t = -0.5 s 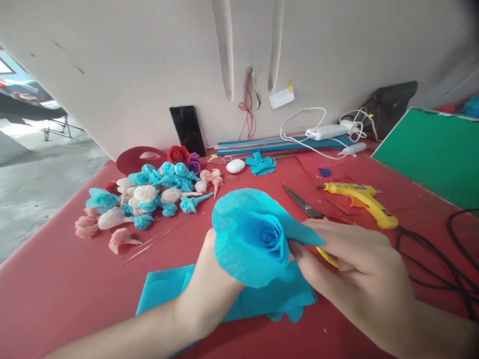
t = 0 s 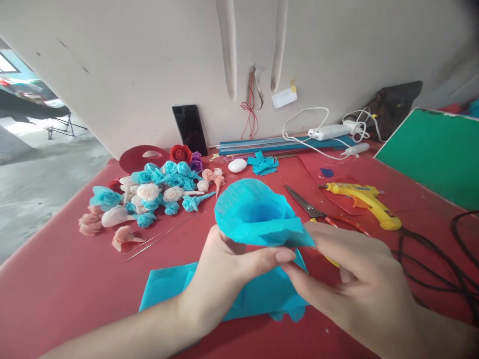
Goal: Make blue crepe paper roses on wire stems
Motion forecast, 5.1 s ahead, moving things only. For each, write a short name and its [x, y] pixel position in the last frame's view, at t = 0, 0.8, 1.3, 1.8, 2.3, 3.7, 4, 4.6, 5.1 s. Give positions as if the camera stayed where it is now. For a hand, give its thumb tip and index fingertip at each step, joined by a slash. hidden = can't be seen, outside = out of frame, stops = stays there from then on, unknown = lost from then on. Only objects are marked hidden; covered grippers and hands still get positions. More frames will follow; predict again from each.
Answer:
blue crepe paper rose: [260, 215] [290, 272] [264, 220] [272, 206] [270, 206] [265, 216] [266, 220] [264, 224] [262, 228]
left hand: [297, 252]/[291, 242] [302, 270]/[308, 248] [282, 238]/[286, 247] unknown
right hand: [286, 252]/[293, 273] [294, 243]/[283, 251] [295, 240]/[298, 260] [298, 233]/[301, 250] [300, 234]/[303, 253] [283, 248]/[293, 269] [283, 253]/[292, 277] [275, 258]/[290, 279] [274, 268]/[280, 283]

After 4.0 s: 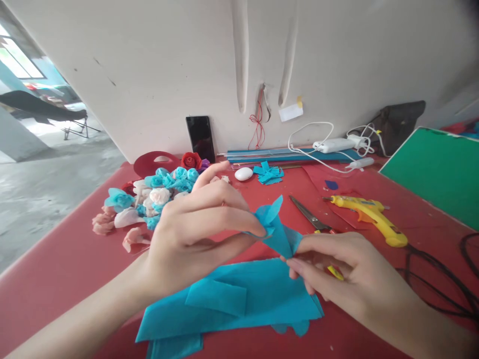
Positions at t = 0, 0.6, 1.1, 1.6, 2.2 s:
blue crepe paper rose: [275, 229] [274, 233] [272, 236] [273, 228] [279, 220]
left hand: [255, 227]/[259, 241] [257, 244]/[262, 238] [263, 250]/[270, 224] [265, 227]/[257, 225] [262, 217]/[263, 215]
right hand: [291, 262]/[299, 286] [283, 267]/[297, 288] [282, 276]/[288, 291] [287, 276]/[288, 286] [295, 268]/[292, 283]

